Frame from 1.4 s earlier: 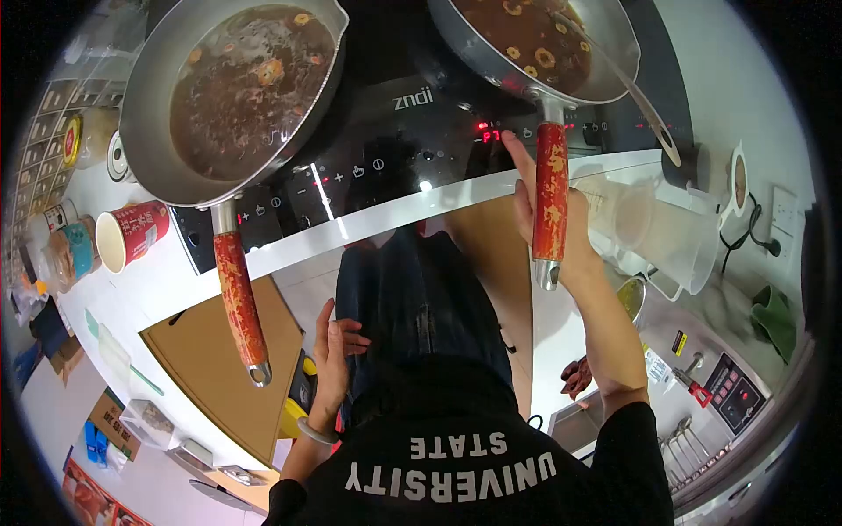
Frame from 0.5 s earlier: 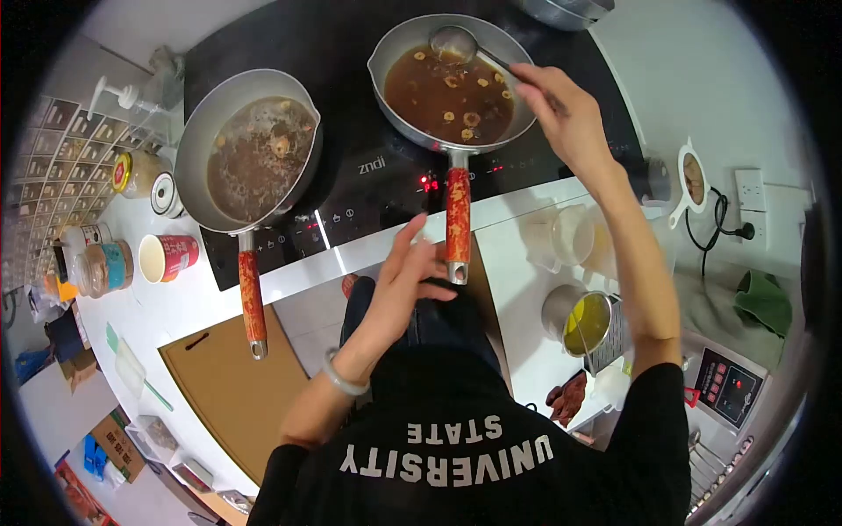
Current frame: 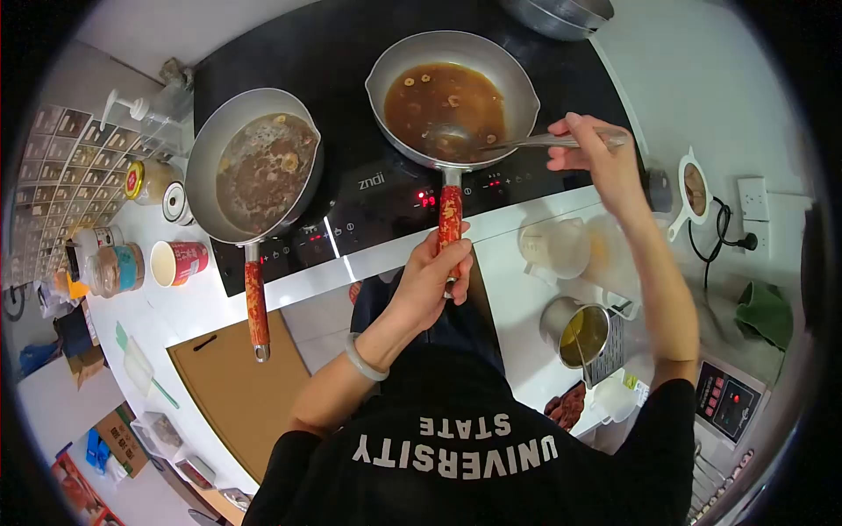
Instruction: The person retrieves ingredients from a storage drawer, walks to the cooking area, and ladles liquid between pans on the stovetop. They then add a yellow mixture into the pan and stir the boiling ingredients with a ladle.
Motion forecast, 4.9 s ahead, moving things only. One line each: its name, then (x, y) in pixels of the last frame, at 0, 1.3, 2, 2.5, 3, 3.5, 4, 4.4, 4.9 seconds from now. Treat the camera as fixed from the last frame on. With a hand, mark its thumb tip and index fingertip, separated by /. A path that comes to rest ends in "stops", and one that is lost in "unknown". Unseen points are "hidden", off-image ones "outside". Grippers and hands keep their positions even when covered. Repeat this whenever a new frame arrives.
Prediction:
large steel ladle: (516, 142) (432, 66) (498, 150) (396, 99) (233, 218) (267, 153) (251, 193) (245, 156) (251, 204)
left hand: (464, 241)/(469, 228) (218, 307)/(240, 295) (237, 308)/(257, 306) (225, 306)/(252, 293) (255, 301)/(273, 284) stops
right hand: (570, 121)/(555, 133) (481, 167)/(474, 131) (561, 159)/(543, 163) (516, 77)/(489, 84) (284, 272)/(258, 261) (313, 199)/(283, 187) (270, 178)/(271, 184) (273, 197)/(248, 188) (269, 172)/(271, 186)

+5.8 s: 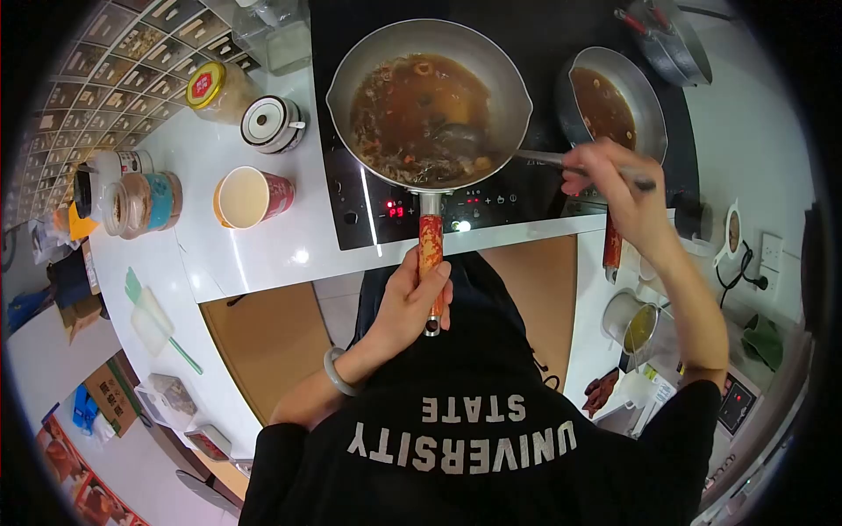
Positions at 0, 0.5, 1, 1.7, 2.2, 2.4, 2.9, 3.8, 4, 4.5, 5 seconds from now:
large steel ladle: (529, 154) (519, 87) (444, 129) (497, 85) (534, 152) (501, 152) (496, 89) (530, 91) (499, 89) (506, 162) (496, 88)
right hand: (586, 165)/(577, 163) (564, 151)/(560, 128) (484, 179)/(481, 166) (537, 146)/(520, 124) (586, 164)/(576, 165) (556, 132)/(533, 144) (534, 167)/(527, 144) (587, 151)/(576, 129) (539, 152)/(524, 127) (576, 138)/(553, 154) (531, 159)/(525, 139)

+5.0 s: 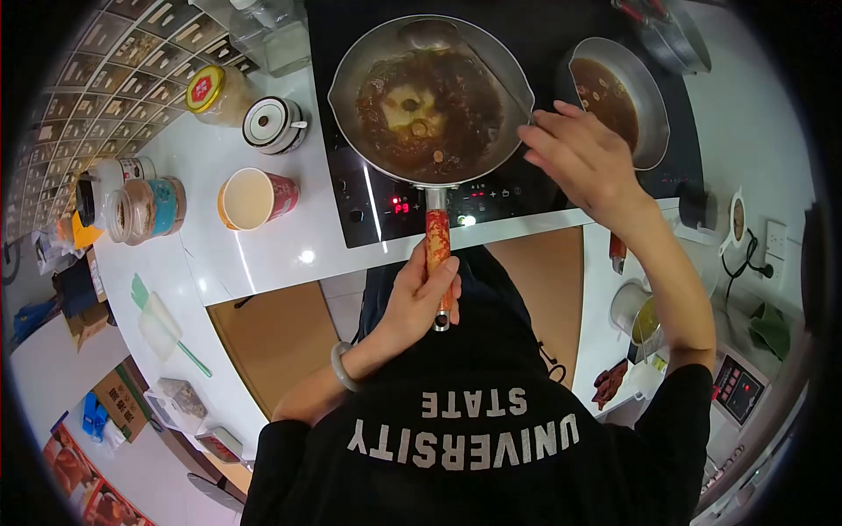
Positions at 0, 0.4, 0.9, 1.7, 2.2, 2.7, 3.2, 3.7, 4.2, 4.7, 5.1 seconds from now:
large steel ladle: (497, 82) (454, 132) (465, 102) (447, 138) stops
steel bowl of yellow mixture: (637, 314) (637, 314) (637, 314) (644, 338) (682, 261) (649, 133) (635, 51) outside outside (576, 98) (637, 362)
long-handled steel spoon: (641, 341) (641, 341) (641, 341) (641, 341) (691, 271) (679, 183) (722, 154) (701, 138) (536, 124) (741, 226) (646, 383)
left hand: (452, 259)/(453, 244) (452, 260)/(454, 246) (426, 263)/(439, 256) (643, 364)/(638, 308) (688, 345)/(675, 241) (674, 169)/(601, 87) (664, 61)/(574, 12) outside outside (533, 127)/(502, 86) (638, 366)/(628, 329)
right hand: (536, 151)/(529, 131) (509, 146)/(491, 146) (501, 192)/(521, 146) (653, 374)/(650, 353) (726, 353)/(729, 343) (744, 230)/(728, 219) (767, 203)/(754, 187) (743, 172)/(728, 161) (556, 171)/(560, 151) (766, 295)/(757, 266) (635, 392)/(637, 371)

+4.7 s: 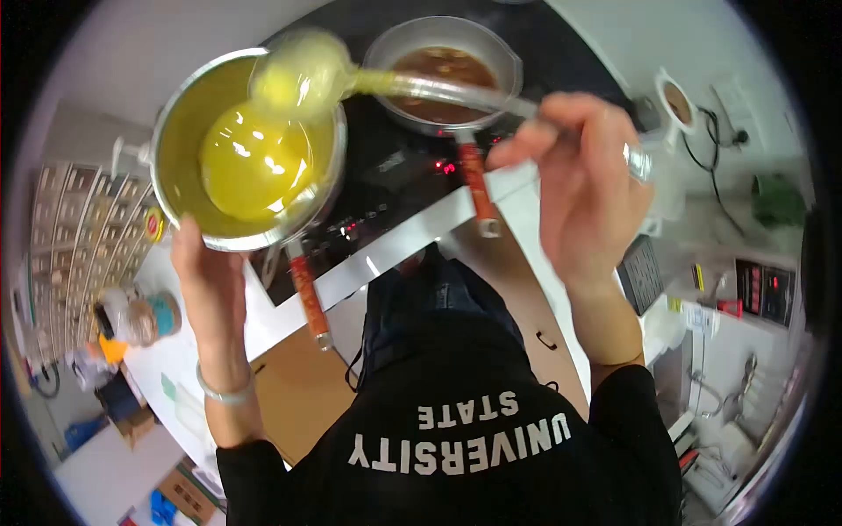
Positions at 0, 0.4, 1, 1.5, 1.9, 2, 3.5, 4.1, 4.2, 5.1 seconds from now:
large steel ladle: (272, 260) (272, 260) (272, 260) (260, 209) (232, 172) (244, 191) (491, 55) (473, 74) (491, 75) (522, 42)
steel bowl of yellow mixture: (247, 151) (607, 319) (618, 300) stops
long-handled steel spoon: (441, 92) (630, 315) stops
left hand: (182, 217)/(210, 183) (590, 325)/(570, 287) (538, 306)/(517, 284) (287, 327)/(295, 306) (266, 309)/(284, 288) (245, 318)/(249, 297) (495, 179)/(484, 172) (497, 179)/(490, 183) stops
right hand: (607, 128)/(548, 106) (615, 353)/(618, 327) (560, 352)/(548, 335) (290, 260)/(272, 254) (284, 181)/(285, 168) (318, 225)/(299, 210) (527, 60)/(515, 69) (542, 136)/(517, 123) (563, 139)/(539, 125) (558, 90)/(550, 78)

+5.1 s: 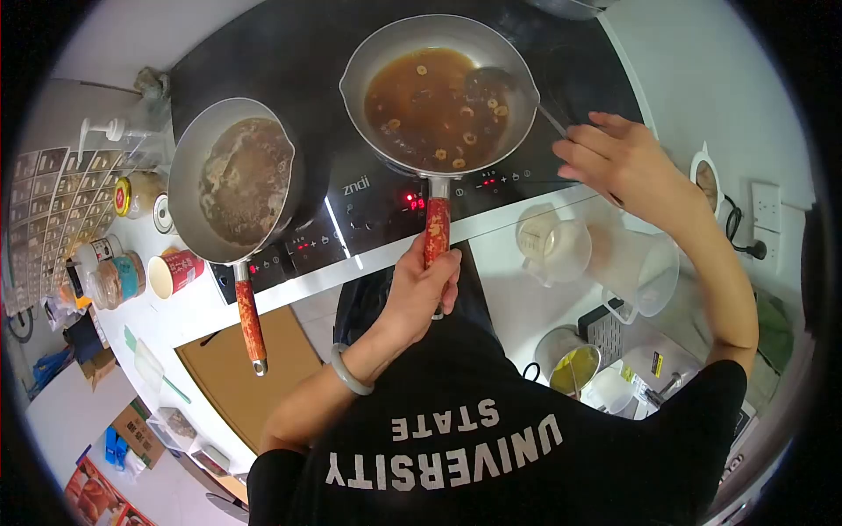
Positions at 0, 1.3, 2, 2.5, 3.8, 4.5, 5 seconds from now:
large steel ladle: (542, 112) (504, 146) (546, 126) (504, 96) (214, 237) (239, 218) (180, 195)
right hand: (572, 170)/(568, 152) (556, 132)/(536, 140) (575, 180)/(572, 160) (565, 119)/(549, 111) (278, 272)/(258, 267) (246, 224)/(265, 222) (224, 239)/(210, 226)

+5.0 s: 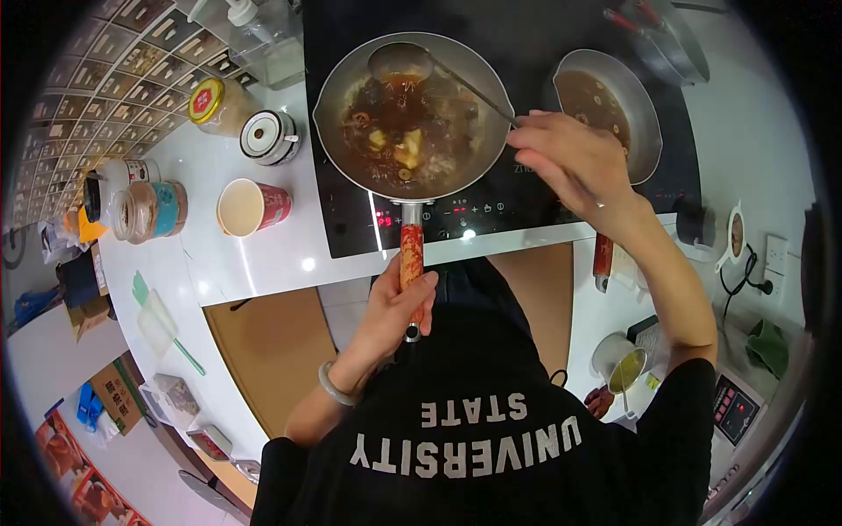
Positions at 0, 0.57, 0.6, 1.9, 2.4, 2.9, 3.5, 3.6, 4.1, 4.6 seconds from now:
large steel ladle: (474, 89) (459, 149) (464, 150) (467, 109) (422, 149) (498, 103) (516, 144) (506, 148) (469, 90) (460, 158)
right hand: (521, 160)/(520, 140) (500, 135)/(483, 142) (509, 130)/(490, 141) (524, 147)/(510, 138) (459, 191)/(457, 175) (552, 158)/(545, 140) (548, 152)/(551, 157) (544, 119)/(534, 143) (511, 153)/(507, 128) (506, 137)/(488, 155)

